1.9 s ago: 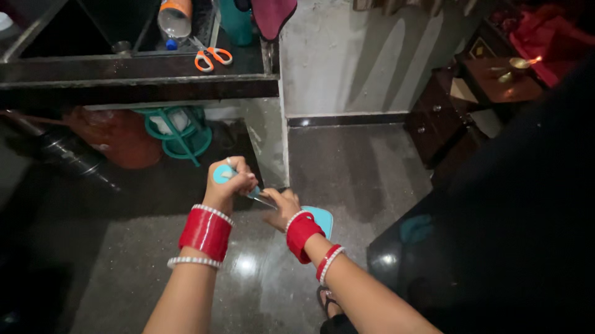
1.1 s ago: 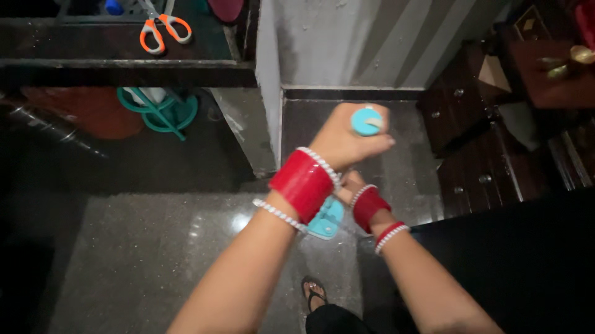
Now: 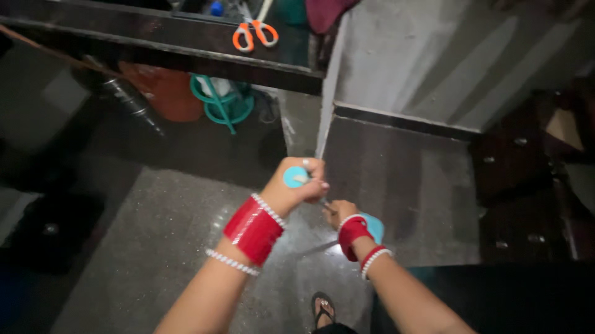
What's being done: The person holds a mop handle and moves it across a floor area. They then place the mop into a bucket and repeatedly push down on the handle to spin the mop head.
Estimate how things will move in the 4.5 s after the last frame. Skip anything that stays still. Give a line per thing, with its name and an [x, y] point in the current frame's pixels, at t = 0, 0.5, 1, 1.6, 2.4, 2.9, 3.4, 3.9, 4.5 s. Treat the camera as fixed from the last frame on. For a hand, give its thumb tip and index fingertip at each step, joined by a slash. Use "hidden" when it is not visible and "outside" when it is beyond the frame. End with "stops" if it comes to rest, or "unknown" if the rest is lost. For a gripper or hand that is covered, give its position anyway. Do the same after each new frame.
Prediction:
turquoise spin mop with metal handle: [327, 204] [234, 198] [256, 196] [361, 230] [235, 220] [357, 221] [372, 289] [331, 270] [338, 275]
left hand: [327, 186]/[311, 190] [203, 185]/[189, 194] [260, 189]/[245, 191] [399, 208]/[384, 203] [235, 230]/[213, 233] [375, 256]/[363, 247] [443, 322]/[432, 309] [347, 313]/[336, 309] outside
right hand: [325, 212]/[330, 212] [245, 203]/[246, 198] [259, 200]/[262, 194] [361, 217]/[359, 223] [232, 224]/[236, 217] [324, 216]/[315, 214] [373, 253]/[373, 250] [335, 249]/[331, 250] [337, 274]/[336, 275]

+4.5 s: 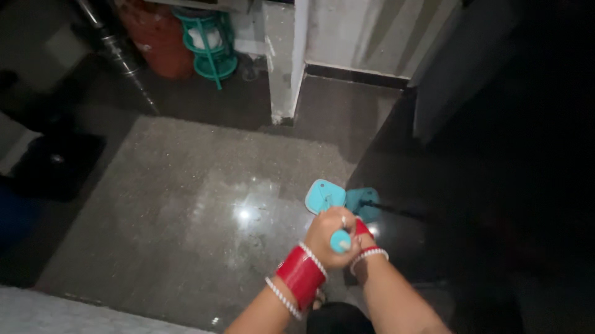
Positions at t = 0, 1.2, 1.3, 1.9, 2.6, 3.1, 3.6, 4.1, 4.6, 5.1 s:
turquoise spin mop with metal handle: [329, 204] [320, 214] [317, 233] [304, 310] [296, 238] [285, 199] [263, 247] [255, 293] [251, 230] [230, 214]
left hand: [358, 242]/[348, 238] [327, 279]/[317, 280] [326, 310]/[317, 308] outside outside [301, 266]/[291, 269] outside outside [311, 319]/[305, 316] [273, 289]/[263, 294]
right hand: [328, 220]/[327, 221] [307, 228]/[307, 232] [303, 244]/[303, 247] [307, 302]/[305, 305] [295, 254]/[299, 238] [285, 218]/[296, 202] [264, 257]/[268, 244] [264, 294]/[262, 295] [267, 250]/[267, 231] [242, 235]/[241, 233]

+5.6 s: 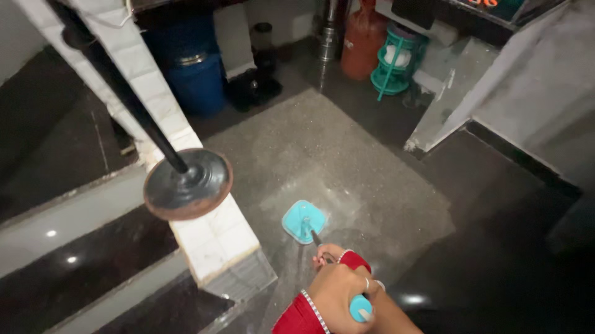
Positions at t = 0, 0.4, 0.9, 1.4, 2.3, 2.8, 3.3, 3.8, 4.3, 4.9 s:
turquoise spin mop with metal handle: [314, 238] [314, 258] [338, 233] [359, 180] [355, 224] [357, 222] [378, 193] [398, 178] [371, 196] [355, 215]
left hand: [367, 314]/[369, 303] outside/[381, 333] [393, 313]/[379, 308] [367, 214]/[357, 212] [365, 262]/[353, 251] [358, 251]/[350, 249] [375, 227]/[368, 223] [405, 202]/[407, 203] [431, 204]/[423, 207] [459, 239]/[448, 203]
right hand: [321, 260]/[319, 262] [322, 279]/[317, 276] [341, 243]/[334, 244] [354, 190]/[349, 195] [349, 237]/[344, 232] [346, 225]/[344, 232] [366, 207]/[357, 213] [385, 198]/[404, 185] [423, 187]/[421, 186] [429, 202]/[436, 213]

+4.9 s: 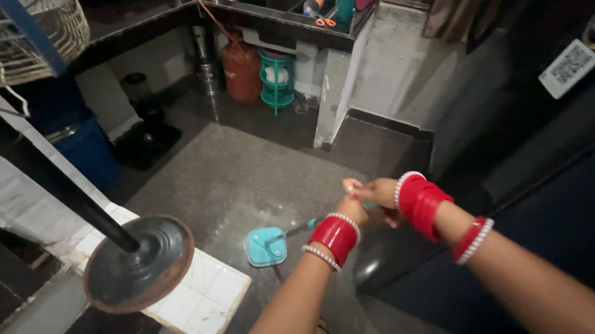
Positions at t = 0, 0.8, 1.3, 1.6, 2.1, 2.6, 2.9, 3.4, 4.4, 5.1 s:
turquoise spin mop with metal handle: [299, 229] [315, 228] [261, 221] [220, 212] [243, 221] [282, 234] [284, 235] [244, 238] [189, 219] [330, 231]
left hand: [383, 210]/[364, 185] [419, 217]/[397, 199] [330, 245]/[320, 220] [265, 245]/[256, 225] [313, 234]/[302, 218] [365, 223]/[339, 202] [355, 233]/[345, 214] [304, 255]/[302, 240] [233, 234]/[232, 240] [394, 229]/[404, 235]
right hand: [352, 191]/[359, 197] [399, 219]/[395, 215] [314, 245]/[312, 229] [256, 248]/[256, 241] [312, 245]/[307, 230] [351, 220]/[342, 208] [355, 233]/[343, 214] [312, 256]/[305, 248] [239, 236]/[243, 232] [411, 252]/[404, 236]

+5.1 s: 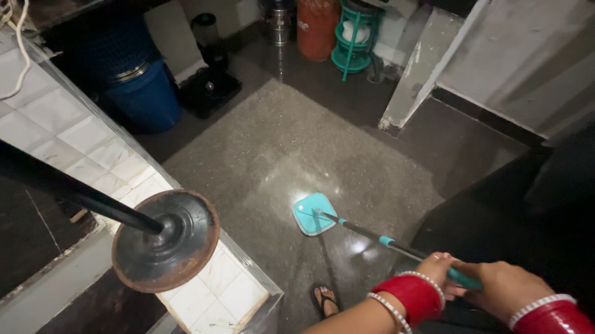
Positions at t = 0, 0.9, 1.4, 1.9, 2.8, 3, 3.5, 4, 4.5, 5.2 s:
turquoise spin mop with metal handle: [367, 234] [295, 140] [359, 186] [378, 225] [359, 148] [360, 161] [353, 215] [335, 211] [361, 163] [362, 171]
left hand: [448, 253]/[458, 263] [314, 198]/[316, 195] [399, 211]/[388, 195] [423, 230]/[424, 222] [352, 213]/[357, 213] [359, 221]/[361, 219] [363, 231]/[364, 231] [322, 244]/[327, 236] [351, 188]/[351, 185] [350, 176]/[350, 178]
right hand: [463, 300]/[459, 272] [328, 170]/[329, 168] [429, 204]/[416, 192] [432, 272]/[435, 260] [383, 186]/[384, 185] [378, 211]/[379, 207] [352, 257]/[353, 266] [323, 234]/[312, 240] [340, 179]/[342, 173] [337, 203]/[338, 197]

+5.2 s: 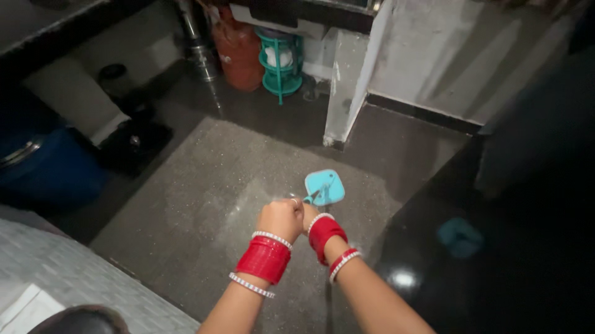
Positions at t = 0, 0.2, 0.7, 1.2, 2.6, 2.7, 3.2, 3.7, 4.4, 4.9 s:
turquoise spin mop with metal handle: [315, 195] [321, 217] [327, 247] [340, 203] [402, 268] [390, 255] [370, 263] [357, 279] [261, 263] [267, 277]
left hand: [300, 208]/[300, 209] [302, 218]/[304, 217] [312, 266]/[313, 259] [330, 242]/[327, 240] [407, 256]/[388, 252] [410, 243]/[394, 243] [391, 232]/[398, 234] [394, 213]/[398, 221] [251, 244]/[255, 255] [328, 277]/[340, 252]
right hand: [301, 230]/[301, 223] [303, 239]/[305, 232] [301, 253]/[303, 257] [318, 227]/[322, 231] [365, 242]/[363, 247] [362, 242]/[369, 247] [358, 237]/[357, 240] [354, 247]/[352, 250] [255, 249]/[261, 245] [296, 242]/[280, 234]

